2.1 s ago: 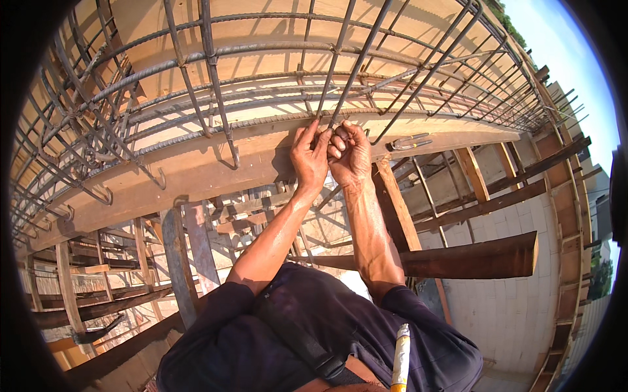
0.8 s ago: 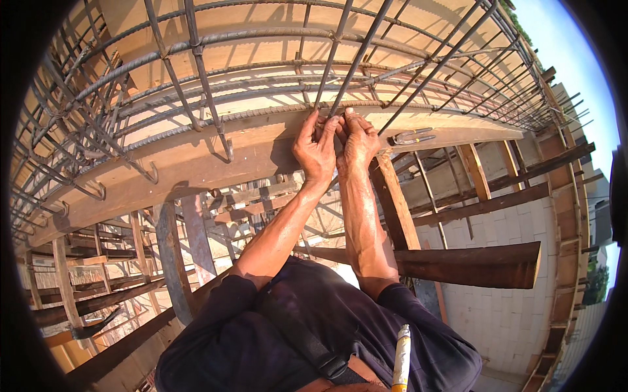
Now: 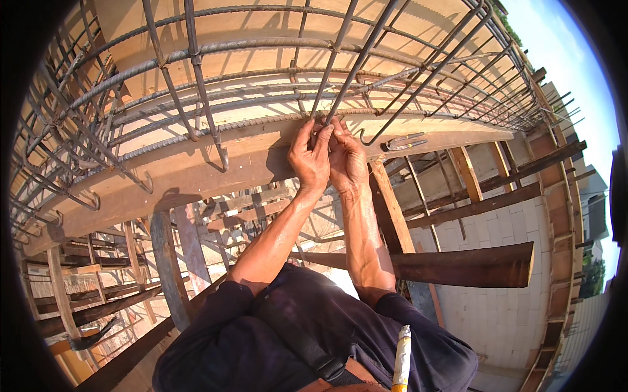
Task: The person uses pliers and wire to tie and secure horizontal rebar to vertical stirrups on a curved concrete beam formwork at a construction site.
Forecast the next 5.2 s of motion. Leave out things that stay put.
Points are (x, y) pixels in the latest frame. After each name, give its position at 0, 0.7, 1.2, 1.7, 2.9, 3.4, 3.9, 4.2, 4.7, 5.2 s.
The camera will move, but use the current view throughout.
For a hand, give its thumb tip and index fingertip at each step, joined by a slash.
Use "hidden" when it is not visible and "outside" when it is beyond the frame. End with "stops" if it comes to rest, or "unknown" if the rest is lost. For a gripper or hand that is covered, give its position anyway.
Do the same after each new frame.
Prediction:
thin steel tie wire: (329, 122) (331, 110) (329, 126) (342, 130) (339, 128) (340, 129) (339, 127) (335, 134) (319, 139) (301, 145)
left hand: (330, 129)/(317, 119) (329, 128)/(317, 116) (328, 137)/(321, 124) (355, 149)/(347, 130) (332, 128)/(333, 125) (335, 126)/(338, 123) (330, 127)/(336, 124) (333, 132)/(337, 129) (314, 146)/(315, 141) (297, 149)/(303, 154)
right hand: (341, 130)/(344, 122) (339, 102)/(339, 99) (336, 123)/(337, 121) (343, 126)/(341, 120) (350, 126)/(344, 119) (350, 128)/(347, 121) (343, 126)/(344, 123) (331, 149)/(331, 135) (313, 155)/(315, 138) (399, 158)/(408, 133)

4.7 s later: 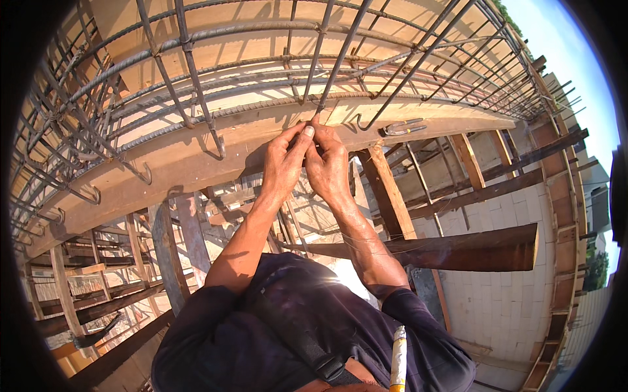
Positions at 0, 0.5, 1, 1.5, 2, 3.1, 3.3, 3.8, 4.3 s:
steel pincer pliers with black and yellow handles: (403, 127) (403, 130) (401, 136) (372, 172) (355, 145) (345, 150) (335, 152) (335, 158) (342, 155)
thin steel tie wire: (314, 123) (295, 129) (291, 136) (304, 142) (324, 150) (327, 153) (316, 128) (341, 145) (347, 145)
left hand: (309, 130)/(310, 126) (291, 132)/(298, 138) (288, 138)/(299, 142) (298, 147)/(307, 149) (321, 158)/(323, 149) (316, 159)/(322, 161) (306, 127)/(324, 133) (350, 118)/(360, 132) (351, 110)/(350, 133)
right hand: (308, 139)/(310, 123) (398, 144)/(406, 119) (407, 136)/(408, 125) (371, 158)/(361, 161) (347, 144)/(348, 125) (337, 143)/(344, 160) (333, 142)/(336, 162) (332, 141)/(328, 162) (340, 180)/(345, 176)

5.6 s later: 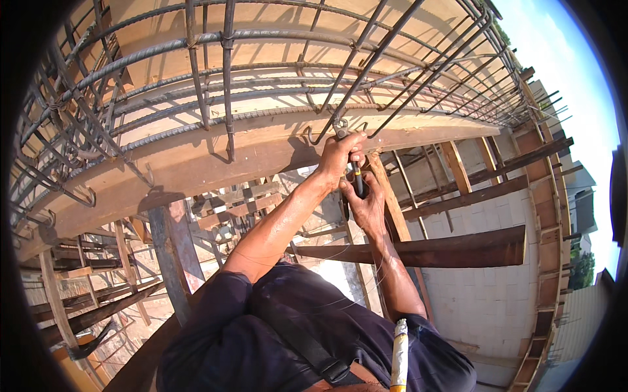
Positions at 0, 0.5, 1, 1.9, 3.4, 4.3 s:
left hand: (362, 134)/(357, 143) (362, 133)/(355, 149) (355, 132)/(347, 150) (369, 141)/(361, 147) (369, 128)/(367, 142) (361, 137)/(342, 156)
right hand: (342, 185)/(348, 182) (349, 188)/(350, 187) (340, 188)/(337, 190) (360, 193)/(348, 205) (362, 191)/(378, 172) (338, 196)/(343, 198)

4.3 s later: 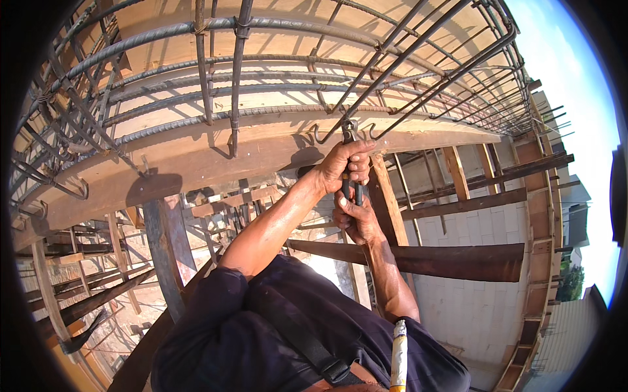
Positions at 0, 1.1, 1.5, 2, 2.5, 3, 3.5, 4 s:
steel pincer pliers with black and yellow handles: (352, 167) (363, 164) (361, 166) (362, 172) (373, 166) (364, 171) (347, 179) (321, 178)
thin steel tie wire: hidden hidden (362, 157) (361, 174) (361, 191) (360, 207) (347, 196) (332, 184)
left hand: (369, 140)/(347, 158) (386, 147)/(377, 156) (374, 145)/(376, 155) (376, 131)/(359, 151) (382, 129)/(379, 148) (376, 124)/(369, 151) (357, 142)/(357, 153) (329, 156)/(334, 158)
right hand: (341, 198)/(345, 200) (357, 184)/(370, 182) (350, 195)/(359, 205) (354, 198)/(368, 188) (368, 193)/(383, 180) (345, 219)/(370, 182) (362, 205)/(329, 201) (353, 206)/(337, 215)

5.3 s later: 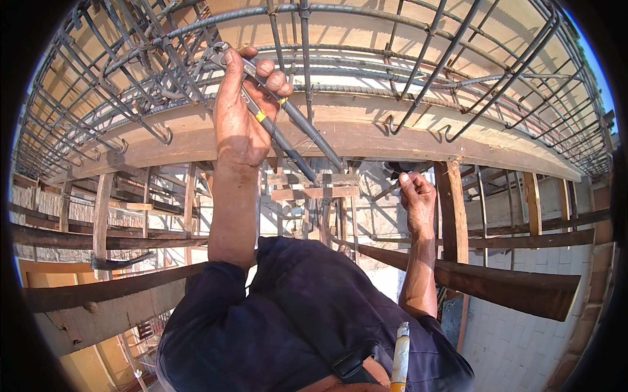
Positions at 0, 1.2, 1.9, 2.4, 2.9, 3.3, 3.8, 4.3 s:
steel pincer pliers with black and yellow handles: (265, 101) (241, 113) (201, 115) (268, 130) (369, 152) (418, 183) (481, 178) (473, 144)
thin steel tie wire: (304, 122) (290, 128) (294, 172) (296, 150) (310, 110) (319, 88) (282, 71) (296, 97)
left hand: (226, 57)/(257, 51) (214, 86)/(236, 71) (159, 83)/(189, 64) (249, 89)/(273, 87) (354, 134)/(356, 110) (312, 98)/(321, 86) (280, 85)/(282, 67) (292, 107)/(295, 89)
right hand: (397, 178)/(394, 191) (342, 182)/(373, 127) (338, 205)/(327, 209) (324, 193)/(359, 119) (350, 167)/(369, 135) (414, 193)/(419, 163) (478, 174)/(487, 169) (462, 133)/(479, 138)

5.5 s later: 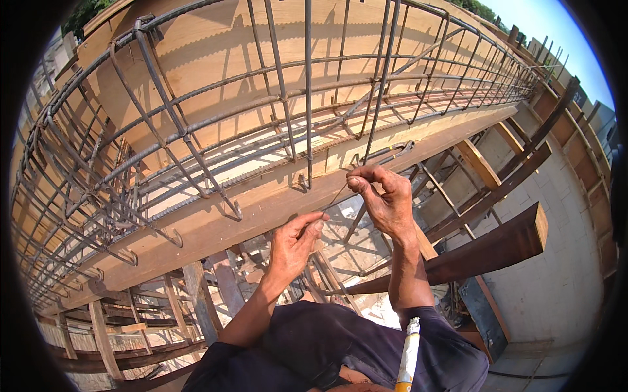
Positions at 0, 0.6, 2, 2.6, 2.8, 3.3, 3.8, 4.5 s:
thin steel tie wire: (337, 197) (308, 154) (310, 95) (309, 94) hidden hidden hidden hidden
left hand: (319, 225)/(322, 216) (305, 182)/(307, 174) (311, 108)/(308, 96) (313, 95)/(319, 96) (316, 104)/(316, 99) (323, 103)/(311, 89) (321, 101)/(308, 82) (328, 101)/(313, 87)
right hand: (352, 178)/(353, 176) (311, 119)/(315, 113) (302, 72)/(302, 69) (329, 115)/(344, 76) (211, 148)/(288, 58) (197, 137)/(280, 53) (203, 135)/(277, 43) (208, 120)/(279, 43)

